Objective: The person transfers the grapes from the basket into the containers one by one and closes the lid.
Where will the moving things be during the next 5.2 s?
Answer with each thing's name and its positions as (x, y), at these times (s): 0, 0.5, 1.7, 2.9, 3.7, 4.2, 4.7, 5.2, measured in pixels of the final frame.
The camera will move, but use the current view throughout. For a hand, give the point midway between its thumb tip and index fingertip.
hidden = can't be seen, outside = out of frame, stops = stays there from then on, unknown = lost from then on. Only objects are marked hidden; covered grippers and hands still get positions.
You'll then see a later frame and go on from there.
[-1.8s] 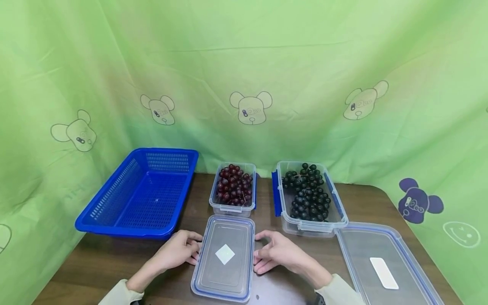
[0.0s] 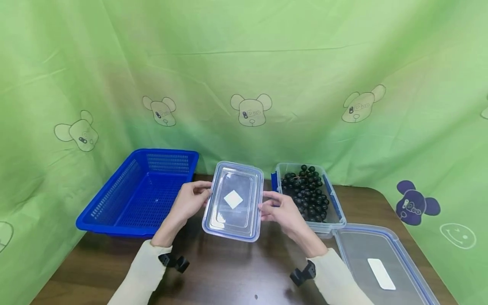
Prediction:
small clear lid with diamond sticker: (233, 200) (235, 181) (236, 159) (237, 171) (233, 178) stops
left hand: (226, 188) (228, 172) (226, 153) (229, 160) (231, 174) (231, 176) stops
right hand: (273, 200) (272, 182) (272, 159) (270, 173) (263, 178) (263, 180) stops

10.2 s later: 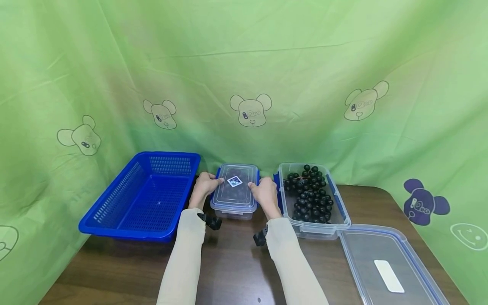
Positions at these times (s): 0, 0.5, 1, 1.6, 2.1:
left hand: (232, 179) (232, 179) (232, 179) (232, 179) (226, 171)

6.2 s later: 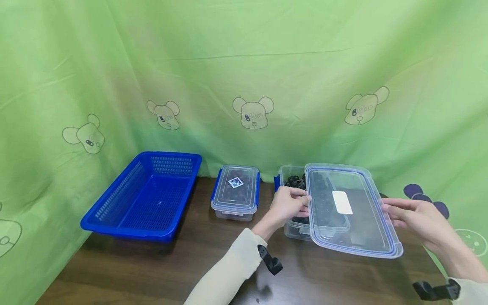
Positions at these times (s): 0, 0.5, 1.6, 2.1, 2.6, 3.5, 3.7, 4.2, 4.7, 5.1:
large clear lid with rectangular sticker: hidden (325, 193) (312, 189) (312, 187) (318, 169) (318, 176) (316, 181) (312, 188) stops

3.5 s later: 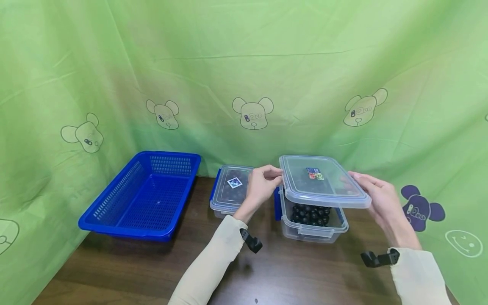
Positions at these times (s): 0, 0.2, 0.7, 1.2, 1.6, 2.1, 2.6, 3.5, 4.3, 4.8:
large clear lid with rectangular sticker: (317, 176) (315, 182) (310, 189) (310, 190) stops
left hand: (296, 175) (295, 178) (298, 183) (299, 184) (298, 184) (298, 186) (298, 186) (297, 188) (297, 189) (294, 187)
right hand: (365, 175) (359, 182) (351, 190) (349, 193) stops

